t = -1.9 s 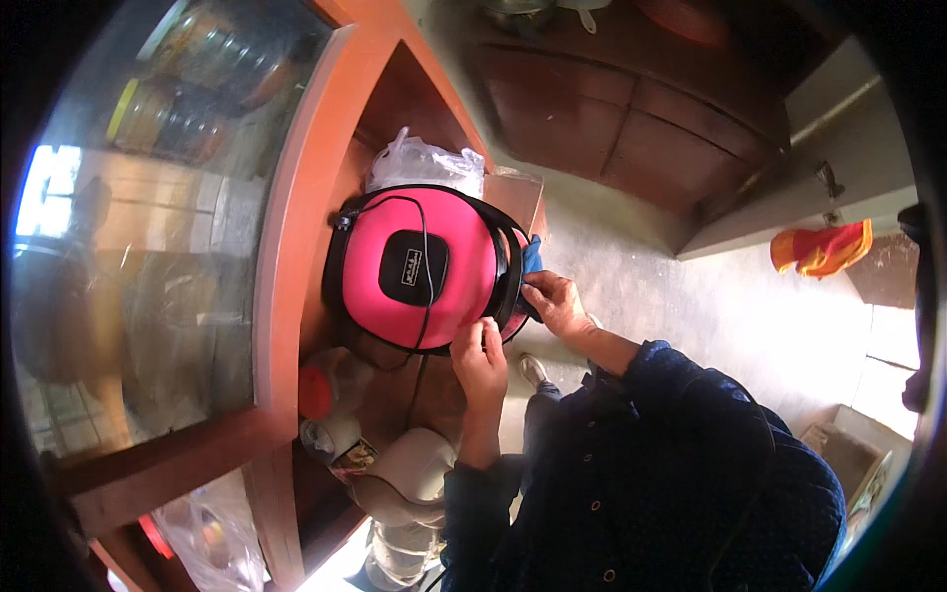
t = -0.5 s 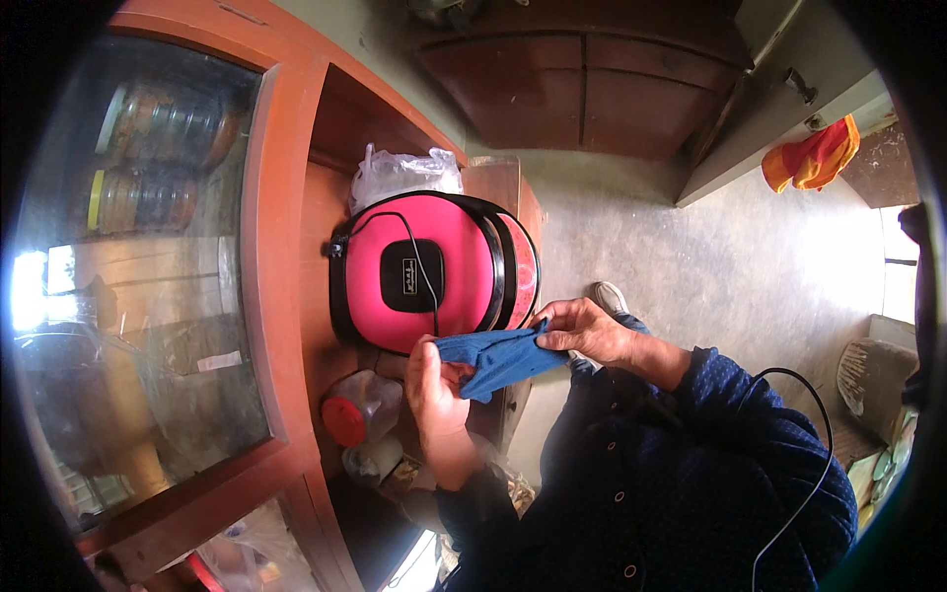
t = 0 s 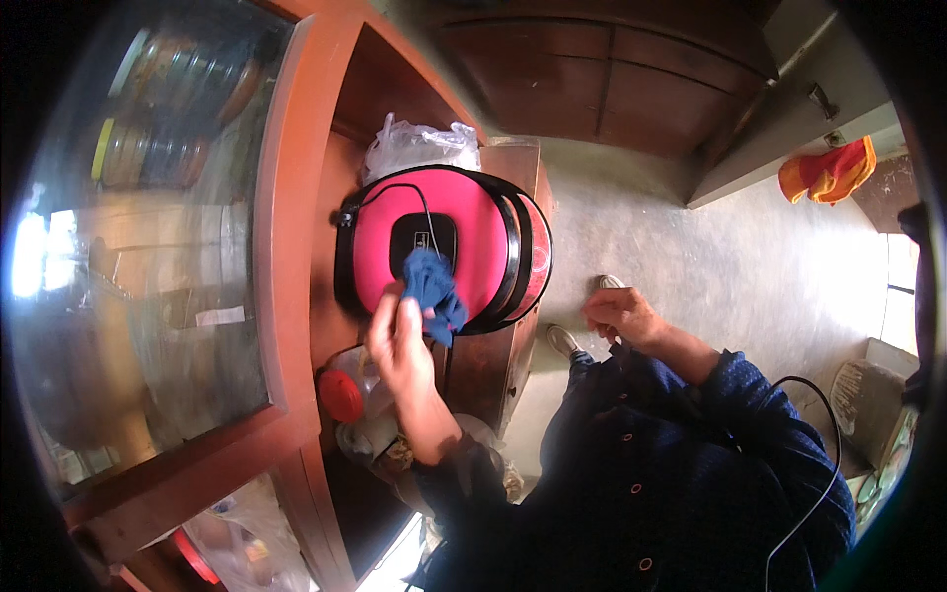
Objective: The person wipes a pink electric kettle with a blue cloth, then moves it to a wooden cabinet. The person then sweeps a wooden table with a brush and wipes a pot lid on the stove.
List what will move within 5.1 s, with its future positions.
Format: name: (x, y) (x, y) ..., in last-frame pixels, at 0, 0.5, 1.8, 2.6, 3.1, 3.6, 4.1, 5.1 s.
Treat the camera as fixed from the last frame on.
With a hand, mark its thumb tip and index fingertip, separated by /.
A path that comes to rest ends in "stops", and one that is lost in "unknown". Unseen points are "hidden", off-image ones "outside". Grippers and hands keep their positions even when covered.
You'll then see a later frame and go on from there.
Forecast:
blue cloth: (432, 290) (418, 266) (396, 288) (449, 246) (447, 248) (445, 250) (442, 253) (438, 255)
left hand: (403, 301)/(414, 291) (398, 278)/(388, 256) (363, 302)/(357, 281) (503, 243)/(504, 219) (503, 235)/(502, 215) stops
right hand: (590, 312)/(585, 315) (612, 297)/(607, 294) (580, 310)/(575, 304) (522, 260)/(532, 275) (523, 252)/(521, 263) (522, 254)/(519, 262) (522, 257)/(518, 267) (619, 278)/(612, 294)

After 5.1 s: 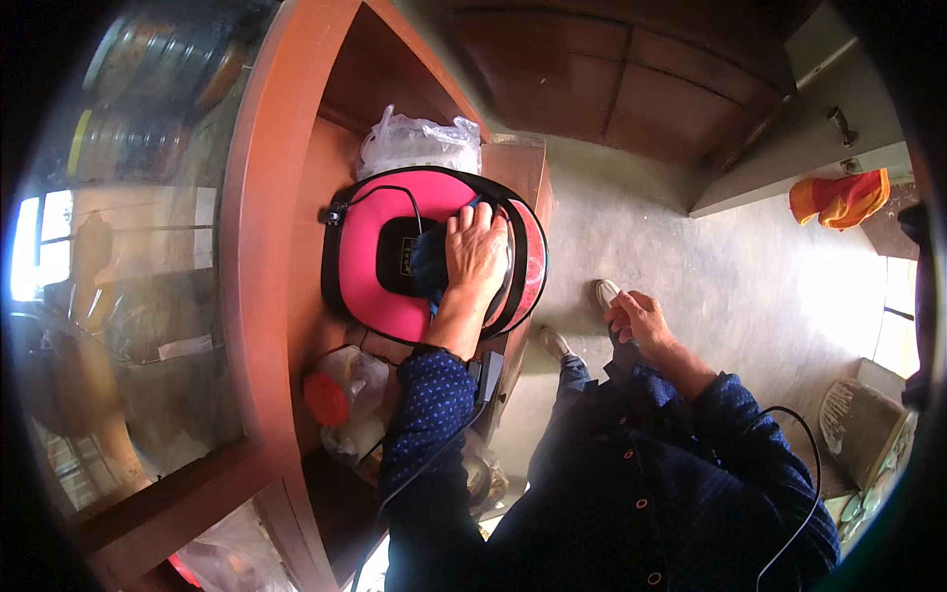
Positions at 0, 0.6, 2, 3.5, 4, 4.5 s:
blue cloth: (432, 258) (430, 259) (449, 280) (469, 333) (485, 308) (485, 265)
left hand: (501, 232)/(498, 221) (496, 229)/(495, 207) (487, 312)/(491, 312) (475, 341)/(457, 322) (471, 318)/(477, 297) (478, 272)/(467, 261)
right hand: (620, 292)/(611, 307) (647, 297)/(640, 311) (655, 300)/(646, 312) (575, 342)/(573, 318) (654, 320)/(655, 309) (654, 326)/(654, 318)

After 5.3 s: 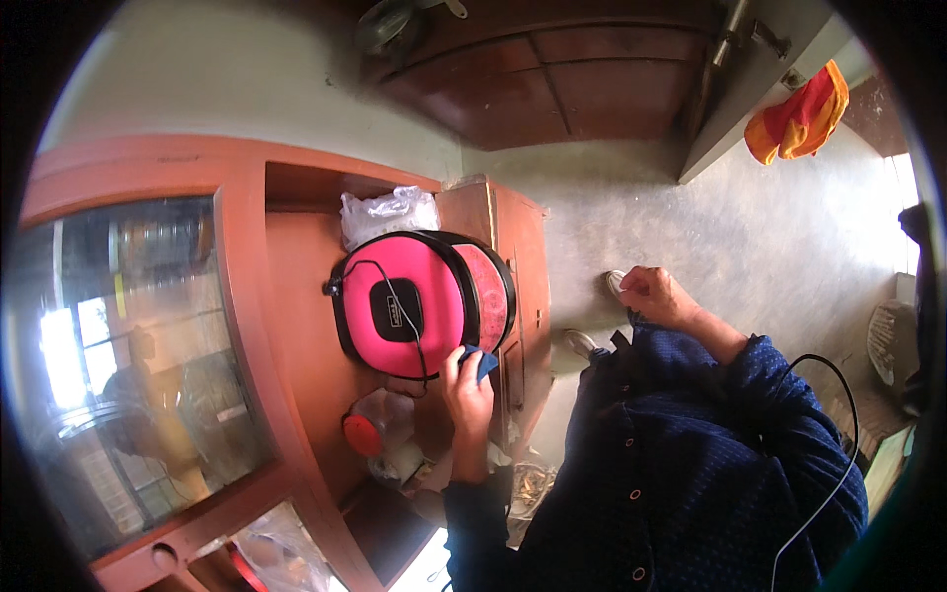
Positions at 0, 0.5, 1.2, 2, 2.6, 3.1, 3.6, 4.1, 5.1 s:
blue cloth: (479, 361) (467, 243) (469, 391) (599, 430) (713, 480) (771, 483) (782, 494) (756, 523) (639, 359)
left hand: (483, 363)/(476, 343) (458, 245)/(455, 241) (472, 395)/(460, 385) (597, 428)/(598, 421) (711, 484)/(714, 480) (766, 487)/(769, 482) (776, 506)/(777, 496) (750, 533)/(749, 522) (666, 514)/(667, 507)
right hand: (626, 299)/(625, 293) (655, 281)/(655, 280) (628, 275)/(628, 274) (690, 322)/(695, 321) (739, 312)/(743, 310) (774, 329)/(780, 330) (775, 398)/(780, 394) (760, 489)/(751, 481) (646, 363)/(635, 347)

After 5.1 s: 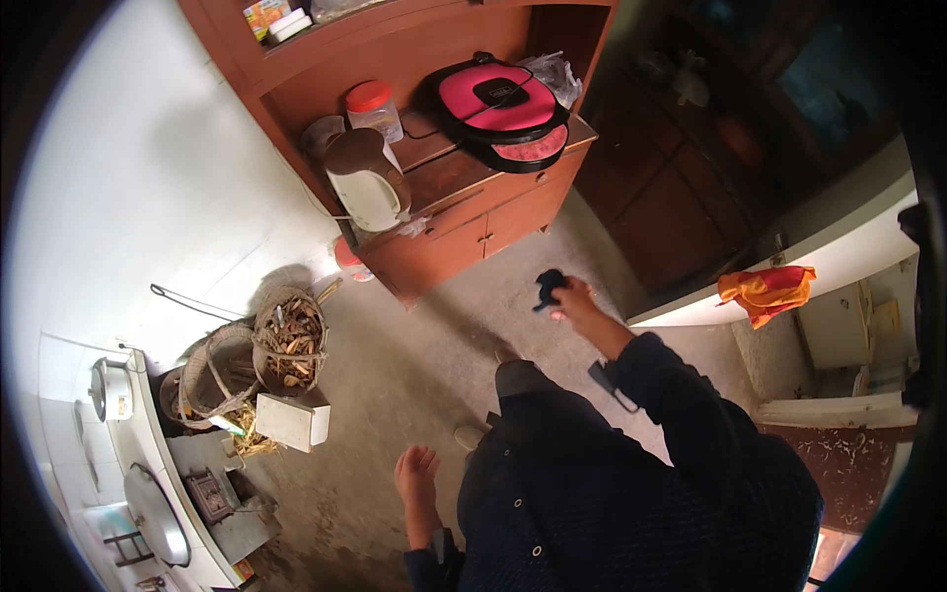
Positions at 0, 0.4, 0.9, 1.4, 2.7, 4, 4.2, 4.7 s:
blue cloth: (549, 287) (569, 173) (505, 190) (577, 165) (516, 188) (345, 456) (333, 522) outside
left hand: (411, 451)/(416, 448) (431, 498)/(438, 495) (440, 476)/(447, 476) (451, 471)/(457, 472) (475, 454)/(480, 451) (503, 562)/(505, 556) outside outside
right hand: (552, 291)/(553, 280) (570, 176)/(570, 166) (508, 185)/(507, 186) (574, 164)/(575, 167) (513, 191)/(511, 194) (342, 453)/(348, 451) (334, 520)/(336, 518) outside

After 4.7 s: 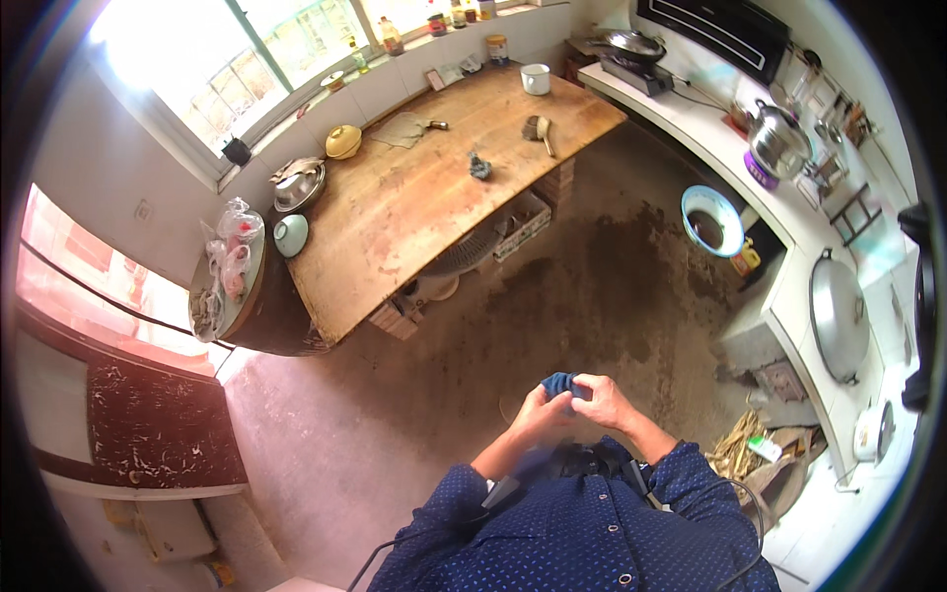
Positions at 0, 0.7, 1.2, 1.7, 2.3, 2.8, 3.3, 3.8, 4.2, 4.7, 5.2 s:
blue cloth: (561, 386) (430, 325) (439, 271) (449, 254) (452, 262) (457, 339) (484, 392) (492, 397) (510, 420) (475, 412) (456, 384)
small crumpled grey rag: (479, 167) (479, 167) (475, 167) (502, 112) stops
wooden-handled brush: (540, 132) (540, 132) (540, 132) (536, 129) (538, 149) (550, 133) (442, 168) (393, 212) (416, 305) (391, 313) (426, 147)
left hand: (567, 394)/(569, 384) (409, 318)/(425, 317) (411, 275)/(430, 268) (422, 256)/(439, 253) (431, 263)/(447, 260) (432, 344)/(449, 338) (460, 400)/(476, 394) (469, 405)/(484, 401) (485, 424)/(499, 424) (453, 415)/(468, 414) (435, 385)/(452, 388)
right hand: (571, 399)/(569, 388) (502, 213)/(507, 211) (487, 177)/(492, 178) (533, 139)/(542, 134) (547, 168)/(563, 162) (557, 153)/(563, 150) (476, 185)/(469, 181) (436, 222)/(430, 221) (447, 293)/(440, 298) (428, 303)/(420, 310) (439, 157)/(442, 176)

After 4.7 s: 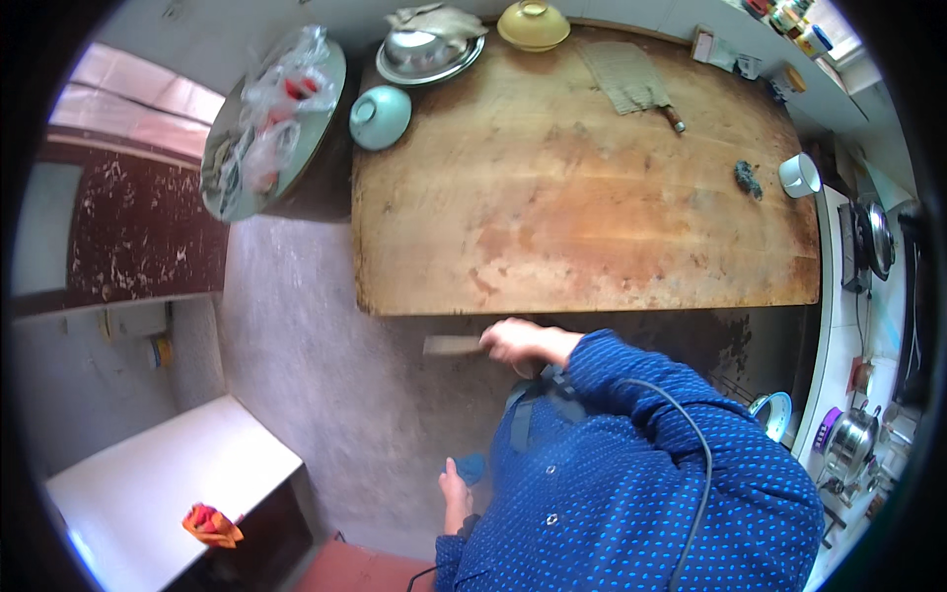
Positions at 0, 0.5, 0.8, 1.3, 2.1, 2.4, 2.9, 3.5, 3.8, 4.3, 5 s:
blue cloth: (469, 469) (471, 457) (465, 447) (483, 475) (505, 481) (501, 478) (509, 480) (493, 476) (453, 466) (426, 463) (469, 410)
wooden-handled brush: (453, 346) (644, 146) (439, 242) (438, 172) (400, 187) (366, 314) (395, 304) (471, 278) (473, 273) (657, 329) (747, 287)
left hand: (449, 460)/(462, 464) (451, 447)/(465, 451) (444, 437)/(457, 442) (462, 466)/(473, 474) (484, 473)/(499, 477) (481, 474)/(494, 476) (489, 479)/(501, 480) (472, 472)/(481, 474) (432, 467)/(444, 466) (413, 447)/(421, 454) (459, 395)/(461, 404)
right hand: (500, 355)/(486, 347) (644, 162)/(627, 186) (490, 242)/(476, 229) (483, 180)/(472, 181) (442, 218)/(433, 206) (413, 304)/(401, 300) (452, 316)/(438, 303) (506, 298)/(501, 286) (510, 313)/(504, 293) (635, 354)/(629, 352) (720, 301)/(719, 304)

